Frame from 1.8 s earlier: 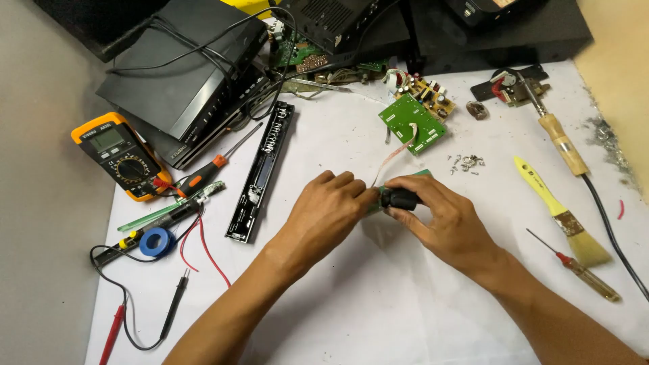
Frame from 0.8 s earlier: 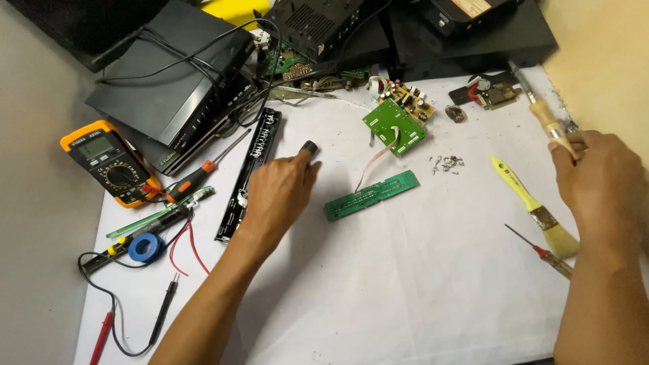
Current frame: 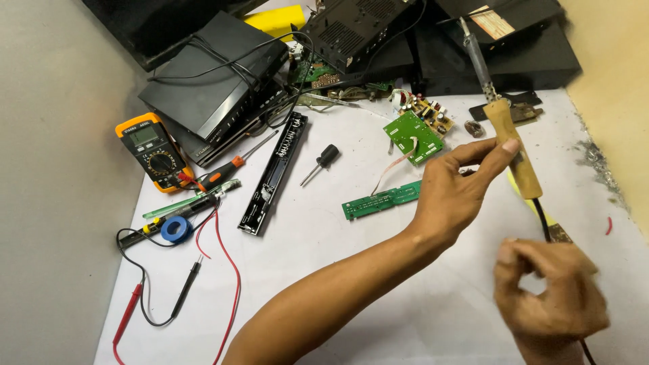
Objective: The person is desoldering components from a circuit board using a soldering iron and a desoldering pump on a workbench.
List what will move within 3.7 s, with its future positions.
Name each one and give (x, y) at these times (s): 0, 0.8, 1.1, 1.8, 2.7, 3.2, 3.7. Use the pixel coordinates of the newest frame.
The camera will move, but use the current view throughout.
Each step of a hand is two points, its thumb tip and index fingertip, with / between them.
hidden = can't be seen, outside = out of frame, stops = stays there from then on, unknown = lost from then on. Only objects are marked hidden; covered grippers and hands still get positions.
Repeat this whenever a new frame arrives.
wooden-handled soldering iron: (500, 117) (564, 110) (479, 190) (448, 212) (442, 202) (520, 176) (588, 153)
left hand: (514, 144)/(515, 152) (404, 255)/(393, 247) (357, 230)/(346, 200) (351, 219)/(342, 201) stops
right hand: (518, 242)/(514, 246) (602, 143)/(589, 141) (509, 181)/(498, 184) (456, 210)/(461, 214) (460, 197)/(467, 207) unknown

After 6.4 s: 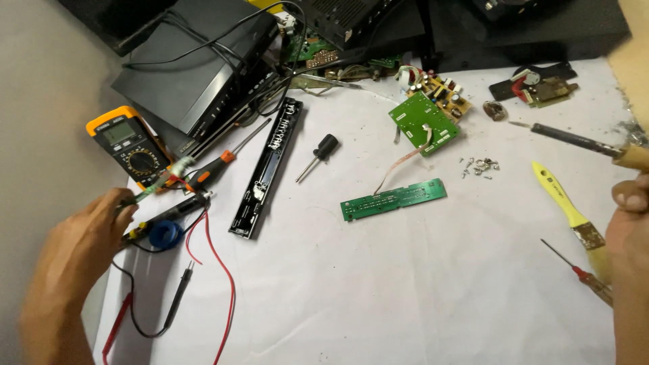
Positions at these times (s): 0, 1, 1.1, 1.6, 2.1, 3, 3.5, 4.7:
wooden-handled soldering iron: hidden (572, 168) (571, 168) (570, 164) (546, 164) (521, 176) (510, 176) (512, 170)
green toothbrush: (152, 189) (428, 160) (435, 161) (389, 139) (398, 149) (376, 155) (364, 147) (358, 145)
left hand: (134, 210)/(130, 204) (367, 211)/(415, 159) (373, 210)/(422, 161) (356, 179)/(385, 139) (348, 196)/(384, 145) (334, 201)/(366, 151) (322, 194)/(354, 144) (318, 183)/(347, 139)

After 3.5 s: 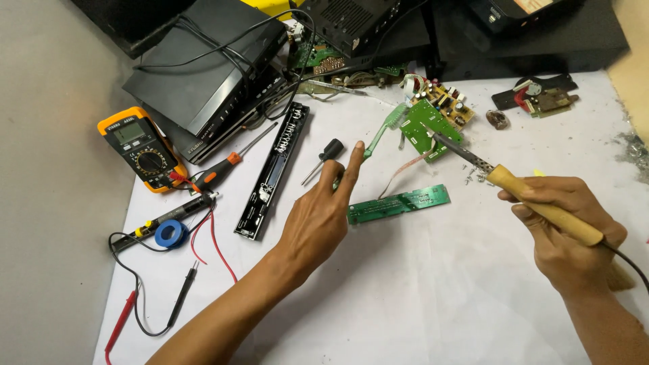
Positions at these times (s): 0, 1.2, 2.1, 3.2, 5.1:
wooden-handled soldering iron: (512, 184) (514, 178) (523, 171) (506, 186) (556, 148)
green toothbrush: (369, 151) (363, 149) (371, 153) (377, 169) (193, 226)
left hand: (327, 197)/(360, 148) (322, 186)/(353, 144) (331, 190)/(363, 149) (325, 212)/(366, 163) (170, 264)/(176, 231)
right hand: (516, 201)/(524, 195) (525, 196)/(533, 185) (540, 192)/(547, 175) (524, 197)/(530, 188) (594, 176)/(586, 159)

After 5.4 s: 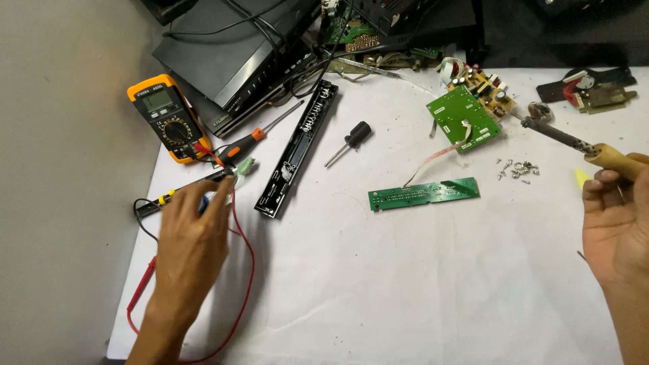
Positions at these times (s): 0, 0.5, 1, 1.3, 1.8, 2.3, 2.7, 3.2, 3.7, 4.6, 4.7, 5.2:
wooden-handled soldering iron: (603, 155) (550, 185) (518, 195) (512, 199) (503, 219) (502, 220) (500, 220) (495, 220) stops
green toothbrush: (233, 179) (219, 203) stops
long narrow green circuit board: (424, 194) (424, 194) (437, 192) stops
left hand: (221, 204)/(229, 176) (380, 217)/(372, 191) (390, 205)/(384, 185) (386, 205)/(380, 184) stops
right hand: (646, 171)/(631, 160) (617, 192)/(585, 183) (551, 193)/(541, 194) (537, 195)/(536, 199) (516, 215)/(525, 216) (517, 216)/(523, 215) (512, 217)/(520, 213) (504, 215)/(511, 214) (503, 214)/(511, 214) (502, 214)/(512, 214) (504, 213)/(511, 212) (500, 213)/(508, 211)

